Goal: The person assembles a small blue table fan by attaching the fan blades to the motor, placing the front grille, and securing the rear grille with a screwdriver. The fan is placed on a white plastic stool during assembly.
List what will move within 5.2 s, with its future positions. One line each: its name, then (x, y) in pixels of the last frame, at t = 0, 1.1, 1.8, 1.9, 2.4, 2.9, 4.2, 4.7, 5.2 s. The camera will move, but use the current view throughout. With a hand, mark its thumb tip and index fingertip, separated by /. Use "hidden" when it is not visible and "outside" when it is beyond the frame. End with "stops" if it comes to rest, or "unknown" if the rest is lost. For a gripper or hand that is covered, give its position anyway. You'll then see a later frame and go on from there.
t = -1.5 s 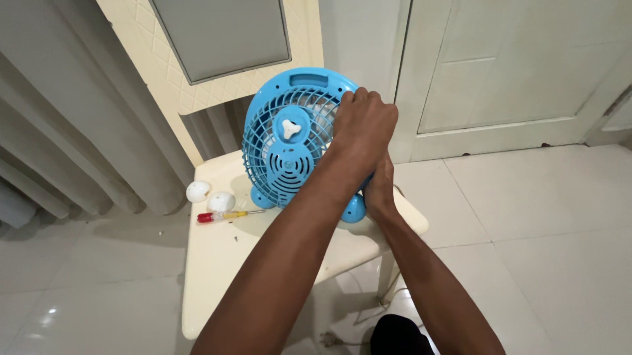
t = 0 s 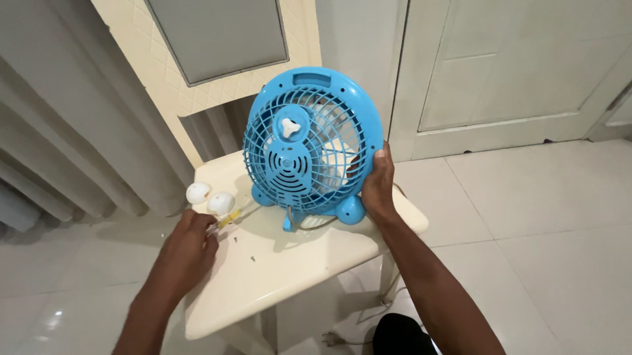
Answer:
red and yellow screwdriver: (225, 221) (359, 165) (362, 165) (360, 165) (362, 162) (359, 164) stops
left hand: (212, 233)/(213, 221) (356, 179)/(349, 171) (363, 182)/(367, 167) (367, 179)/(367, 165) (364, 179)/(365, 158) (361, 175)/(356, 164) (364, 179)/(364, 157) (355, 184)/(364, 156) (363, 183)/(365, 161)

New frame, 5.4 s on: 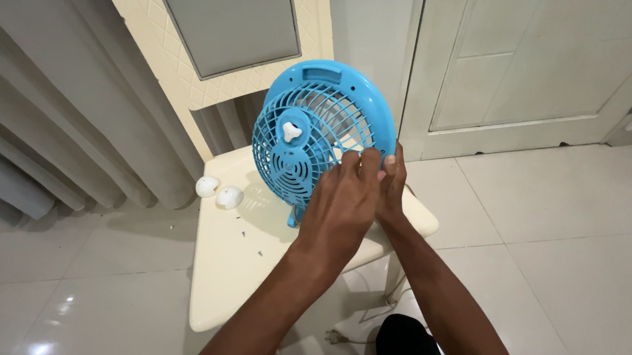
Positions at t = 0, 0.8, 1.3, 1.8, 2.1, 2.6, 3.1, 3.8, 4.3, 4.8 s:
left hand: (376, 183)/(374, 165) (364, 188)/(374, 169) (360, 193)/(366, 184) (365, 189)/(365, 182) (380, 189)/(366, 176) (360, 190)/(366, 176) (361, 187)/(358, 176) (355, 187)/(361, 177) (370, 179)/(356, 179) (360, 185)/(366, 179)

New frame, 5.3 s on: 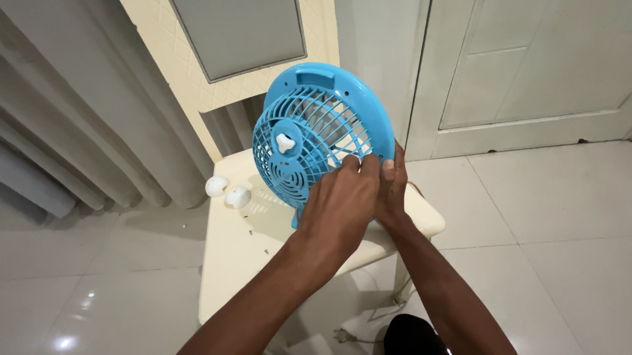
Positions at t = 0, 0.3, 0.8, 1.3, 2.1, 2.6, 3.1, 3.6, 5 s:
red and yellow screwdriver: (369, 168) (372, 167) (370, 168) (371, 166) (369, 166) (359, 177) (246, 200) (238, 234) (229, 227)
left hand: (364, 187)/(365, 169) (367, 188)/(382, 163) (365, 180)/(359, 169) (366, 184)/(371, 175) (365, 186)/(376, 169) (352, 193)/(361, 173) (246, 219)/(236, 199) (237, 244)/(229, 231) (248, 237)/(247, 237)
right hand: (390, 160)/(381, 136) (365, 166)/(384, 136) (392, 160)/(380, 136) (391, 160)/(381, 136) (366, 163)/(383, 135) (385, 156)/(380, 139) (391, 153)/(385, 137) (391, 149)/(387, 139) (251, 233)/(250, 226)

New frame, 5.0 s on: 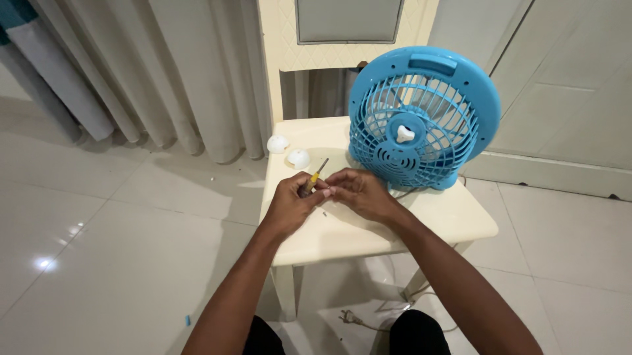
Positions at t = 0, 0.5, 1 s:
small metal screw: (327, 187) (331, 186) (347, 174)
left hand: (330, 192)/(325, 193) (328, 189)/(325, 183) (323, 197)/(336, 173)
right hand: (329, 190)/(325, 185) (335, 188)/(332, 188) (353, 172)/(348, 172)

